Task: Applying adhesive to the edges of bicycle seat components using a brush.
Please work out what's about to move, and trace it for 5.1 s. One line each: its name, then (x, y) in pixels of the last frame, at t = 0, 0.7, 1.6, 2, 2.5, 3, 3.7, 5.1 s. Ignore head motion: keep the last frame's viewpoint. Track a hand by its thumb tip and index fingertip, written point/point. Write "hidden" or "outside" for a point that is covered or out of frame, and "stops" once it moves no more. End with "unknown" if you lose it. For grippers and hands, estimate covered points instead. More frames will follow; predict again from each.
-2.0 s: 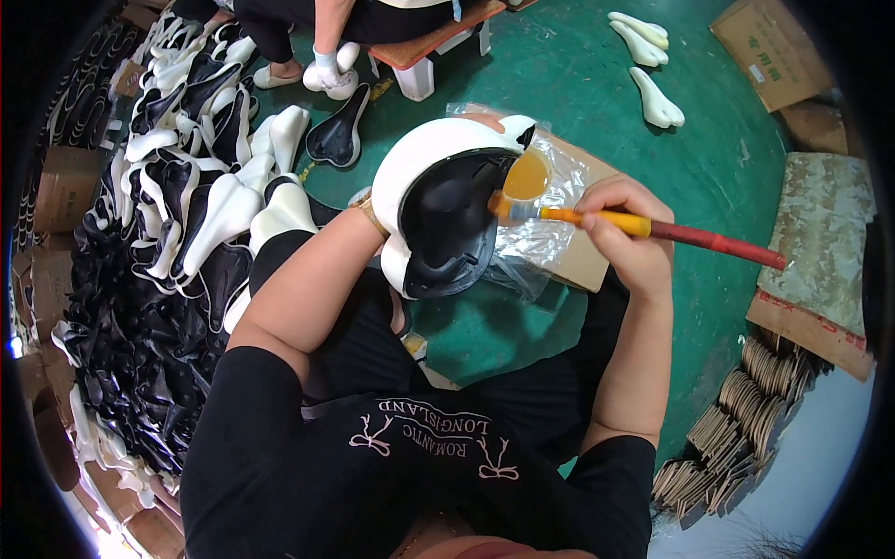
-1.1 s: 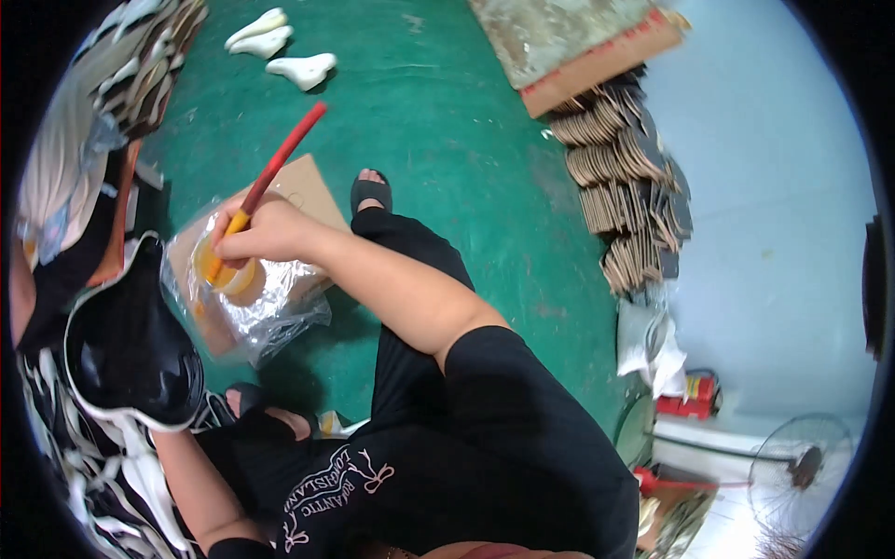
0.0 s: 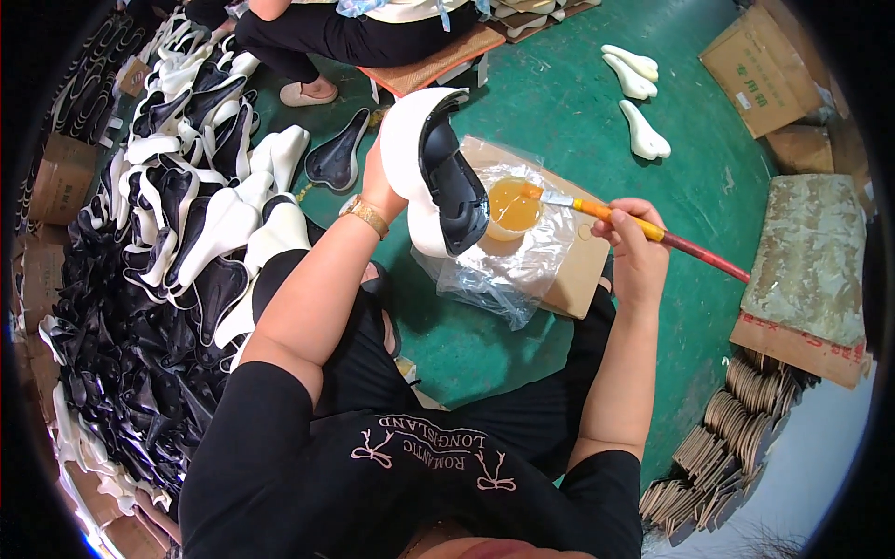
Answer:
white foam bicycle saddle with black base: (434, 173) (441, 173) (400, 156) (388, 125) (446, 171) (451, 159) (447, 143) (588, 111)
red and yellow glue brush: (636, 226) (605, 268) (612, 268) (675, 257) (593, 257) (607, 274) (761, 323) (611, 195)
white foam bicycle saddle with black base: (278, 232) (278, 232) (278, 232) (278, 232) (278, 232) (278, 232) (278, 232) (299, 241)
left hand: (427, 149)/(421, 117) (447, 124)/(441, 92) (428, 119)/(426, 95) (396, 143)/(392, 115) (394, 175)/(406, 134) (392, 173)/(404, 130) (401, 168)/(401, 130) (349, 276)/(346, 255)
right hand: (616, 211)/(614, 207) (555, 264)/(560, 262) (563, 253)/(567, 248) (626, 221)/(628, 217) (549, 229)/(553, 213) (576, 229)/(582, 225) (703, 249)/(711, 247) (667, 175)/(664, 166)

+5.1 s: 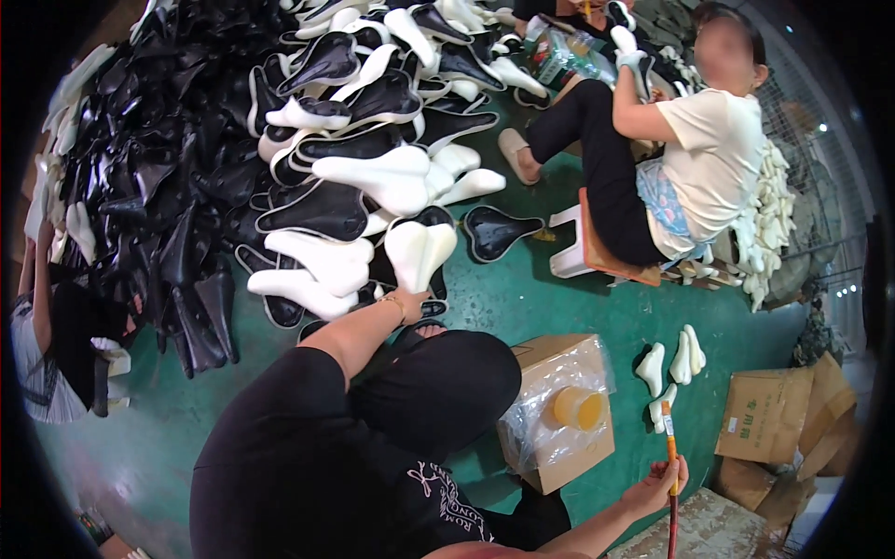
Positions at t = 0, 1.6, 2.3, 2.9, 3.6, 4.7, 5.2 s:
red and yellow glue brush: (673, 472) (602, 501) (619, 458) stops
white foam bicycle saddle with black base: (418, 254) (669, 465) (670, 380) (669, 383) (666, 376) (667, 380) (664, 389)
left hand: (418, 317)/(427, 298) (612, 462)/(607, 464) (643, 389)/(642, 399) (641, 398)/(643, 405) (636, 383)/(631, 390) (630, 379)/(625, 391) (620, 374)/(625, 380)
right hand: (678, 466)/(679, 460) (594, 465)/(612, 460) outside (503, 546)/(498, 552) outside/(522, 558) unknown

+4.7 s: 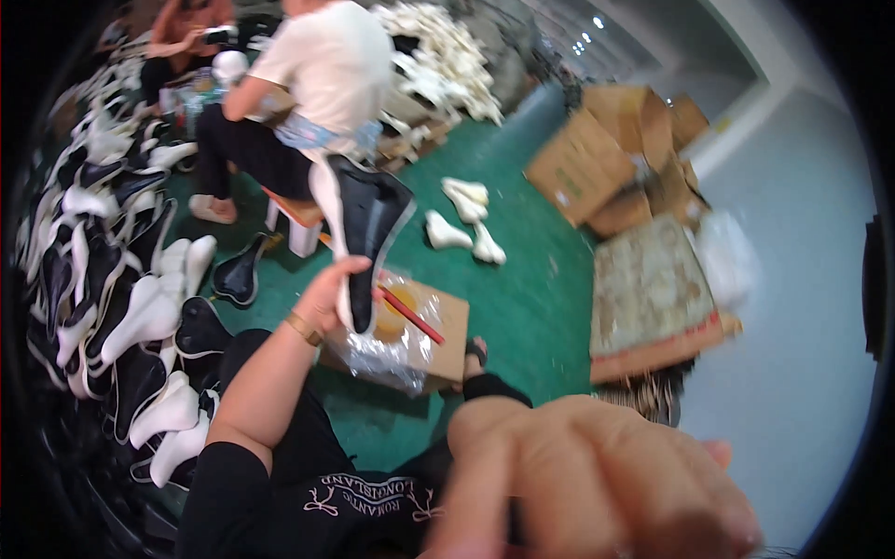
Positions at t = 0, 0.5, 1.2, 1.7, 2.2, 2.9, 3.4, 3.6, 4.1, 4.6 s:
red and yellow glue brush: (403, 309) (403, 309) (403, 309) (433, 334) (432, 332) (516, 293) (489, 313) (474, 315) (490, 297) (488, 303)
white foam bicycle saddle with black base: (359, 231) (364, 237) (368, 232) (408, 246) (408, 251) (352, 237) (346, 317) (364, 333) (374, 329) (377, 326)
left hand: (376, 258)/(389, 268) (366, 263)/(385, 262) (374, 263)/(391, 262) (399, 290)/(423, 296) (404, 300)/(421, 302) (358, 255)/(367, 247) (334, 289)/(349, 314) (364, 313)/(367, 332) (377, 317)/(377, 325) (382, 313)/(380, 320)
right hand: (722, 444)/(716, 457) (591, 415)/outside (585, 433)/(509, 442) (442, 306)/(434, 300) (421, 331)/(424, 318) (524, 290)/(520, 280) (464, 307)/(462, 305) (445, 311)/(445, 310) (467, 294)/(462, 292) (457, 303)/(455, 299)

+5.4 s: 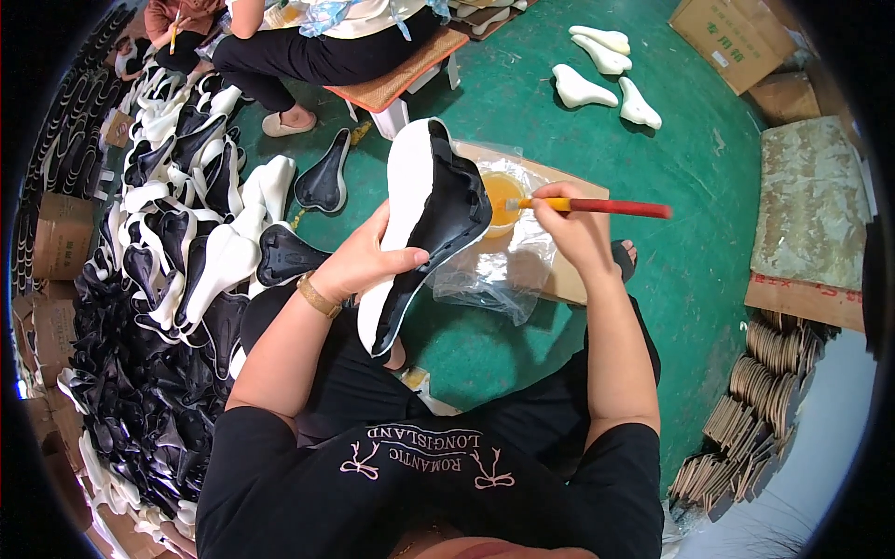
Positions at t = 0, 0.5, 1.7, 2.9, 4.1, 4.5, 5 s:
red and yellow glue brush: (580, 205) (595, 200) (579, 204) (613, 202) (578, 246) (572, 256) (564, 276)
white foam bicycle saddle with black base: (424, 231) (425, 226) (403, 181) (432, 183) (448, 177) (447, 178) (434, 168)
left hand: (424, 258)/(419, 201) (424, 262)/(418, 196) (418, 198)/(412, 176) (420, 170)/(425, 155) (440, 181)/(434, 152) (439, 177)/(438, 151) (408, 154)/(432, 150)
right hand: (540, 202)/(542, 198) (551, 190)/(553, 184) (548, 195)/(548, 189) (581, 188)/(582, 182) (526, 234)/(529, 223) (520, 239)/(524, 230) (502, 279)/(503, 267)

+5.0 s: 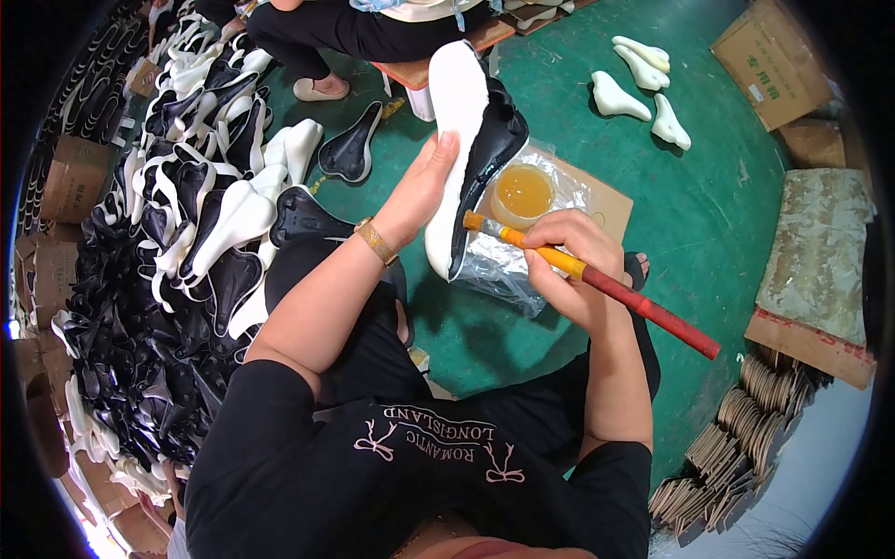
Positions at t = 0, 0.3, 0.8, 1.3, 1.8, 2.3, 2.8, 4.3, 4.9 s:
red and yellow glue brush: (587, 275) (587, 266) (621, 242) (602, 208) (632, 216) (636, 211) (595, 204) (625, 238) (604, 301)
white foam bicycle saddle with black base: (468, 151) (465, 148) (469, 150) (377, 165) (392, 196) (435, 256) (443, 241) (442, 210) (444, 201)
left hand: (447, 134)/(468, 134) (438, 132)/(465, 133) (452, 150)/(455, 122) (450, 210)/(438, 168) (455, 202)/(461, 173) (467, 228)/(492, 194) (470, 209)/(492, 174) (454, 177)/(473, 145) (453, 163)/(461, 129)
right hand: (526, 269)/(529, 258) (532, 256)/(532, 246) (579, 213)/(586, 205) (561, 198)/(565, 196) (580, 192)/(585, 191) (588, 191)/(588, 193) (563, 197)/(566, 195) (612, 230)/(609, 225) (542, 288)/(544, 281)

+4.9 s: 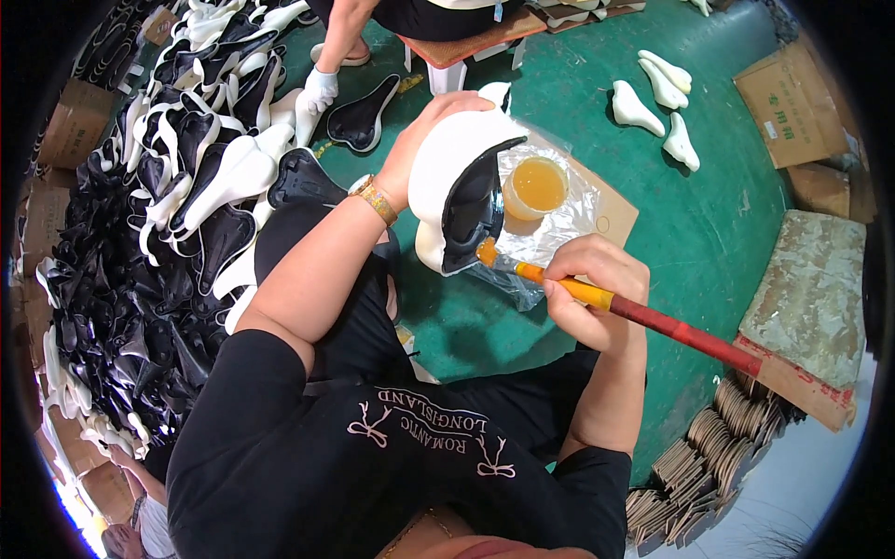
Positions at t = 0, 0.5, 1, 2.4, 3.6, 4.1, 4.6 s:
red and yellow glue brush: (615, 303) (568, 249) (634, 260) (597, 247) (665, 287) (667, 276) (653, 265)
white foam bicycle saddle with black base: (461, 182) (435, 157) (432, 153) (487, 166) (473, 146) stops
left hand: (477, 145)/(491, 113) (454, 107)/(458, 75) (436, 101)/(454, 76) (441, 163)/(457, 123) (425, 148)/(434, 102) stops
right hand: (555, 282)/(560, 276) (552, 242)/(549, 235) (592, 239)/(600, 234) (564, 224)/(568, 212) (632, 260)/(624, 255) (628, 248)/(636, 233) (616, 232)/(626, 221)

